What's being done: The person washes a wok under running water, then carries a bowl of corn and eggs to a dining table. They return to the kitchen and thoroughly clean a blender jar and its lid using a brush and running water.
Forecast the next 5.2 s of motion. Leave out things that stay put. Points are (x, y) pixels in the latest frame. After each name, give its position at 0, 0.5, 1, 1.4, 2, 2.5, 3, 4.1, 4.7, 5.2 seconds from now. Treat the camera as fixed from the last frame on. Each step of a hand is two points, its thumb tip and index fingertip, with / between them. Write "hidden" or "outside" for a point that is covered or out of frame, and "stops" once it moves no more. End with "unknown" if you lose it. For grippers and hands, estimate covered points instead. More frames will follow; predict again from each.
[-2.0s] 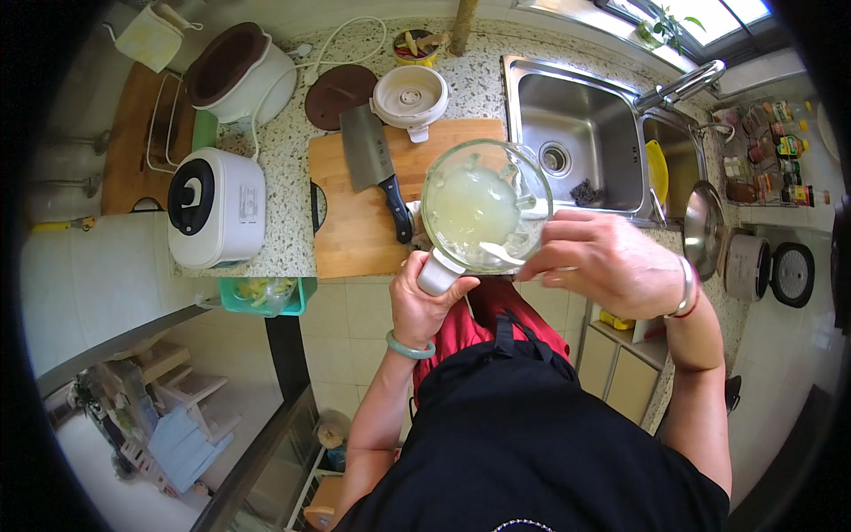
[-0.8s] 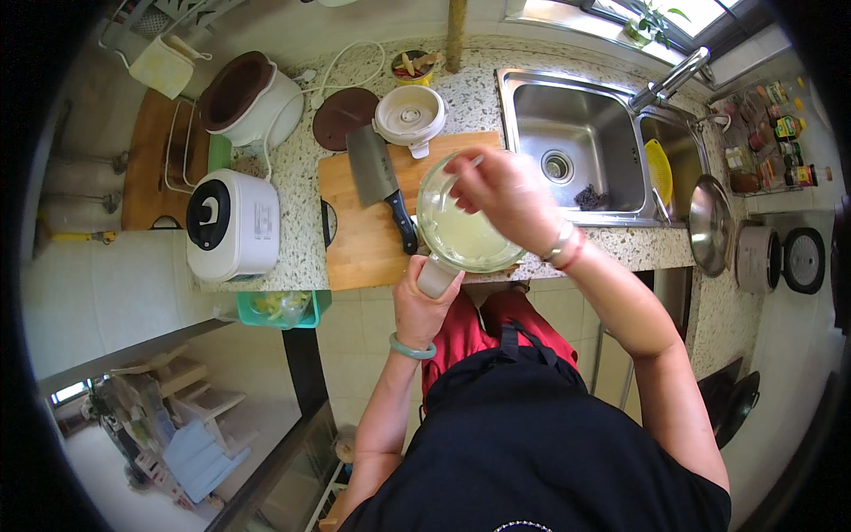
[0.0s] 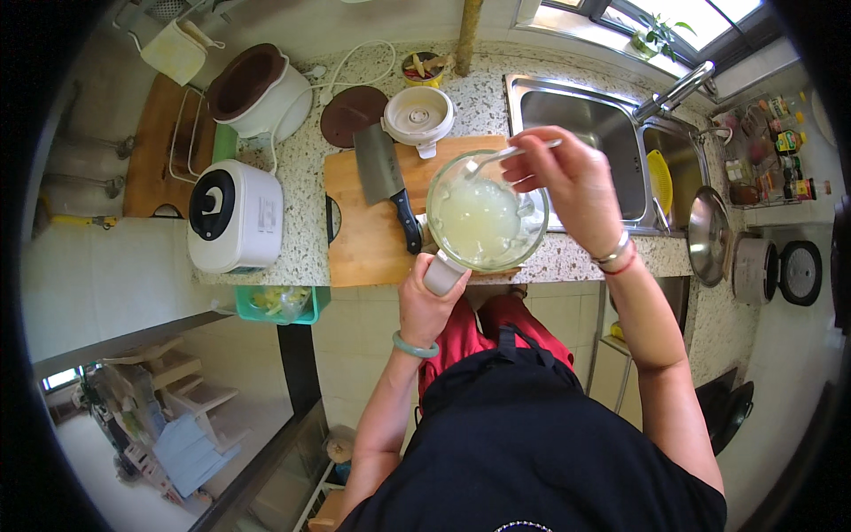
glass blender jar with white handle: (481, 217) (481, 215) (501, 196) (540, 178) (567, 171) (570, 165) (567, 163) (560, 168) (622, 146) (630, 139)
white cleaning brush: (505, 154) (530, 155) (549, 140) (573, 136) (582, 136) (590, 141) (582, 155) (583, 181) (631, 158) (654, 122)
left hand: (470, 271)/(445, 268) (479, 272)/(447, 265) (494, 247)/(463, 250) (528, 220)/(506, 213) (563, 198)/(543, 182) (573, 187)/(550, 174) (576, 180)/(553, 168) (577, 175)/(549, 165) (619, 162)/(603, 146) (617, 159)/(612, 147)
right hand: (523, 143)/(514, 144) (543, 151)/(542, 151) (609, 131)/(585, 135) (623, 133)/(609, 132) (625, 140)/(612, 136) (627, 145)/(615, 142) (619, 156)/(605, 155) (611, 169)/(601, 175) (649, 137)/(652, 146) (666, 106)/(671, 116)

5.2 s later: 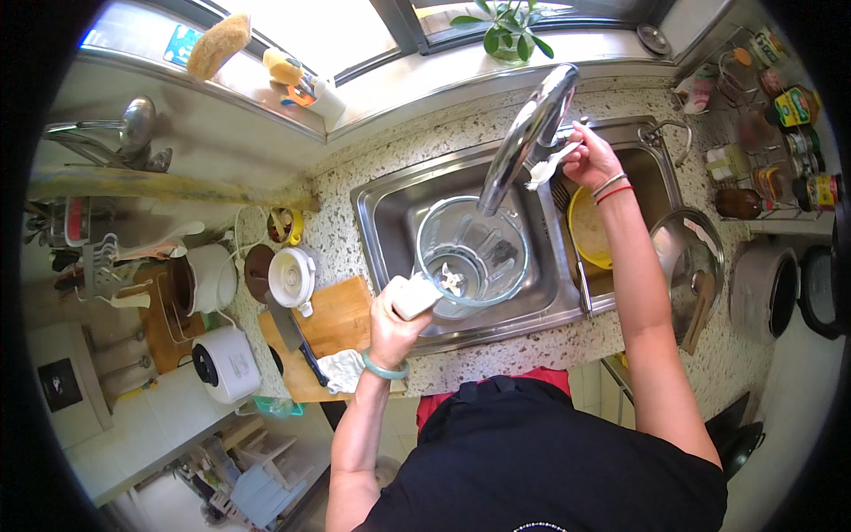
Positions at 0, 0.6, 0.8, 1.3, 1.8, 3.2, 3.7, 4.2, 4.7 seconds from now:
glass blender jar with white handle: (463, 261) (471, 246) (469, 251) (462, 264) (458, 268) (475, 271) (472, 269) (470, 273) (458, 269)
white cleaning brush: (555, 158) (555, 164) (528, 191) (521, 220) (516, 219) (503, 203) (500, 207) (468, 222) (472, 234)
left hand: (433, 309)/(422, 297) (444, 292)/(433, 287) (445, 293)/(435, 286) (439, 303)/(429, 296) (439, 309)/(429, 302) (449, 311)/(441, 301) (446, 309)/(440, 297) (441, 315)/(433, 305) (435, 310)/(426, 302)
right hand: (573, 121)/(580, 138) (584, 126)/(585, 143) (569, 165)/(561, 178) (553, 200)/(546, 210) (555, 202)/(546, 205) (506, 193)/(499, 200) (499, 201)/(491, 207) (481, 212)/(478, 218) (494, 201)/(493, 208)

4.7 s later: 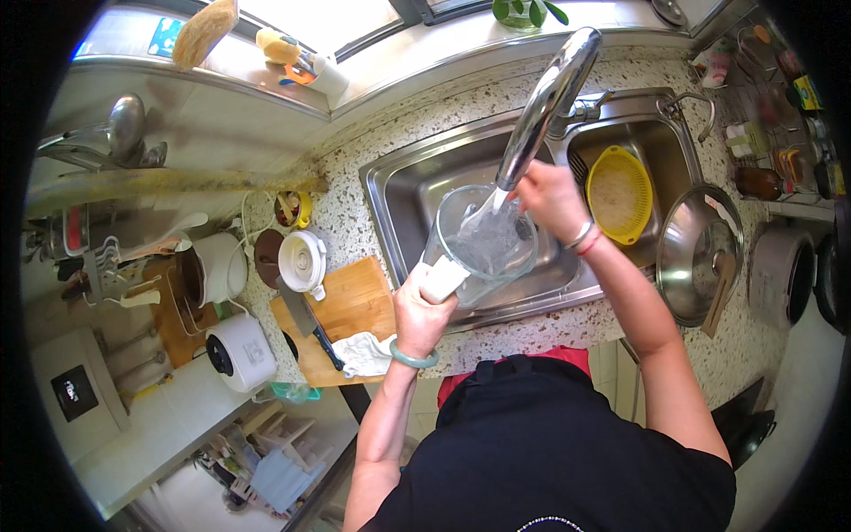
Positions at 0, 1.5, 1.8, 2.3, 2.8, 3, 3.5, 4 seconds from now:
glass blender jar with white handle: (477, 246) (471, 241) (474, 238) (475, 239) (479, 237) (474, 236) (483, 229) (481, 231)
white cleaning brush: (492, 209) hidden (538, 211) (490, 207) (489, 200) (473, 230) (484, 193) (478, 195)
left hand: (453, 289)/(444, 281) (460, 288)/(449, 279) (462, 282)/(449, 274) (458, 283)/(448, 275) (459, 284)/(446, 275) (469, 281)/(459, 271) (467, 275)/(453, 267) (464, 276)/(451, 267)
right hand: (514, 174)/(514, 181) (483, 211)/(490, 209) (556, 184)/(558, 185) (495, 200)/(500, 201) (519, 169)/(512, 191) (498, 199)/(488, 218) (514, 171)/(502, 184) (499, 172)/(490, 184)

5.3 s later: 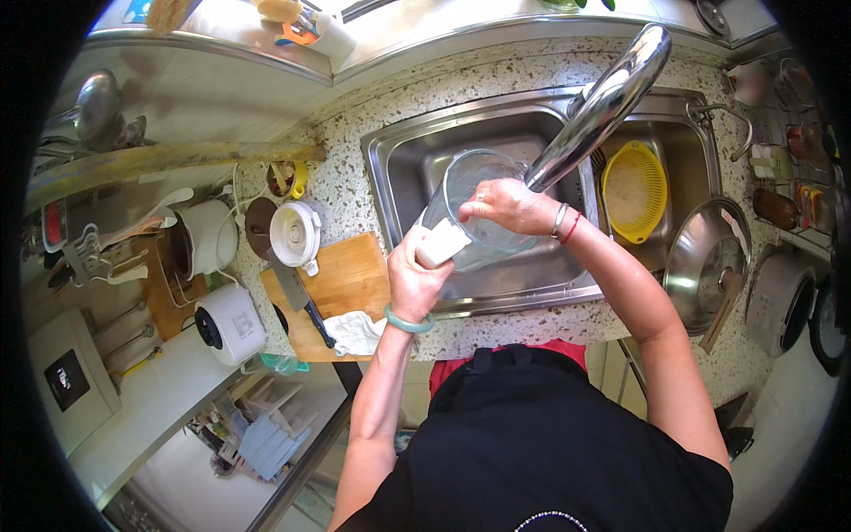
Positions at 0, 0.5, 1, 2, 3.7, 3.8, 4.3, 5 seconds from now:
glass blender jar with white handle: (473, 210) (477, 208) (477, 219) (473, 224) (482, 255) (481, 256) (480, 251) (470, 245)
white cleaning brush: hidden (484, 226) (506, 229) (537, 230) hidden hidden hidden hidden
left hand: (451, 257)/(438, 249) (457, 254)/(448, 244) (458, 257)/(450, 247) (454, 266)/(444, 255) (454, 274)/(454, 256) (449, 272)/(449, 256) (455, 276)/(449, 261) (445, 274)/(435, 258)
right hand: (469, 211)/(471, 216) (489, 201)/(486, 217) (502, 235)/(502, 239) (555, 217)/(546, 226) (458, 208)/(460, 195) (454, 204)/(466, 192) (459, 181)/(465, 198) (470, 197)/(467, 192)

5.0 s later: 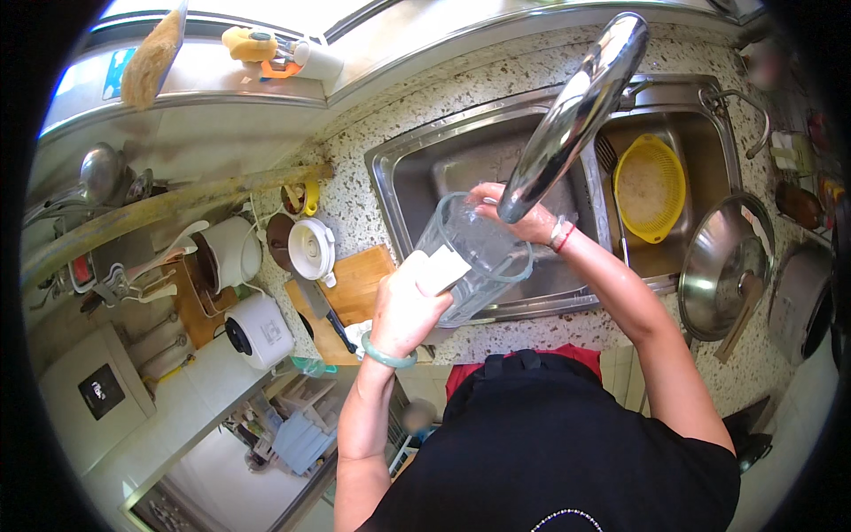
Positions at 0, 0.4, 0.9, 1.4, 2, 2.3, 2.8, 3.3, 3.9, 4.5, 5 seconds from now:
glass blender jar with white handle: (468, 261) (471, 267) (455, 245) (453, 244) (445, 248) (444, 240) (479, 220) (444, 210) (431, 226) (437, 230) (420, 237)
white cleaning brush: hidden hidden (524, 251) (514, 191) (499, 209) (528, 258) hidden hidden (525, 246) (485, 227) (502, 240)
left hand: (444, 291)/(434, 275) (440, 288)/(431, 274) (448, 287)/(431, 281) (448, 292)/(429, 278) (450, 292)/(431, 278) (441, 296)/(427, 283) (456, 275)/(444, 263) (448, 275)/(437, 257) (448, 267)/(427, 254) (445, 234)/(417, 235) (461, 262)/(453, 243)
right hand: (473, 208)/(471, 201) (463, 205)/(469, 204) (477, 196)/(470, 200) (480, 185)/(472, 191) (463, 204)/(474, 206) (494, 226)/(476, 209) (523, 189)/(509, 164) (489, 174)/(486, 175) (478, 203)/(484, 202) (467, 204)/(476, 220) (449, 181)/(438, 197)

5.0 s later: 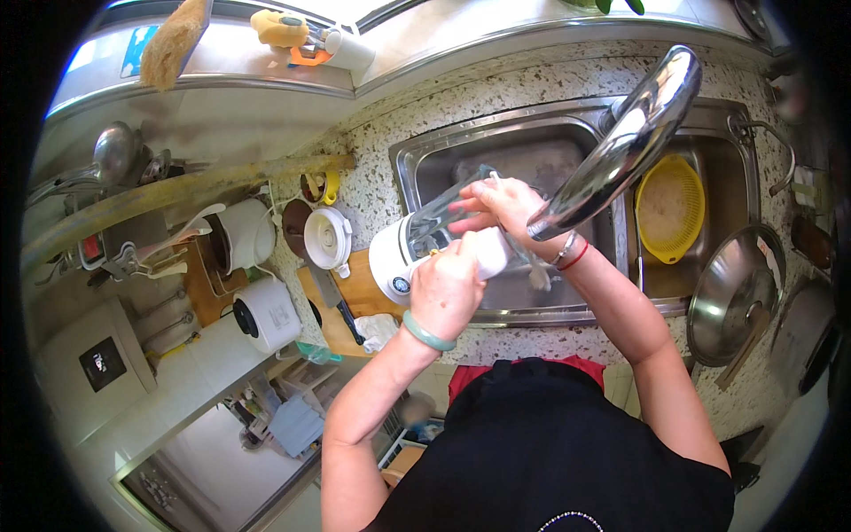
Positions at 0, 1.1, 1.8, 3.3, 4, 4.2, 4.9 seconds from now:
glass blender jar with white handle: (441, 239) (448, 224) (443, 224) (504, 264) (450, 250) (447, 256) (462, 276)
white cleaning brush: (523, 250) (510, 242) (514, 242) (534, 170) (503, 269) (499, 275) (533, 239)
left hand: (480, 268)/(474, 248) (455, 269)/(443, 254) (469, 273)/(473, 249) (484, 284)/(467, 266) (472, 271)/(449, 258) (469, 271)/(453, 257) (483, 278)/(462, 260)
right hand: (476, 186)/(462, 201) (506, 243)/(489, 232) (481, 195)/(437, 198) (481, 213)/(496, 186) (495, 191)/(486, 210) (503, 190)/(491, 208) (548, 182)/(536, 178)

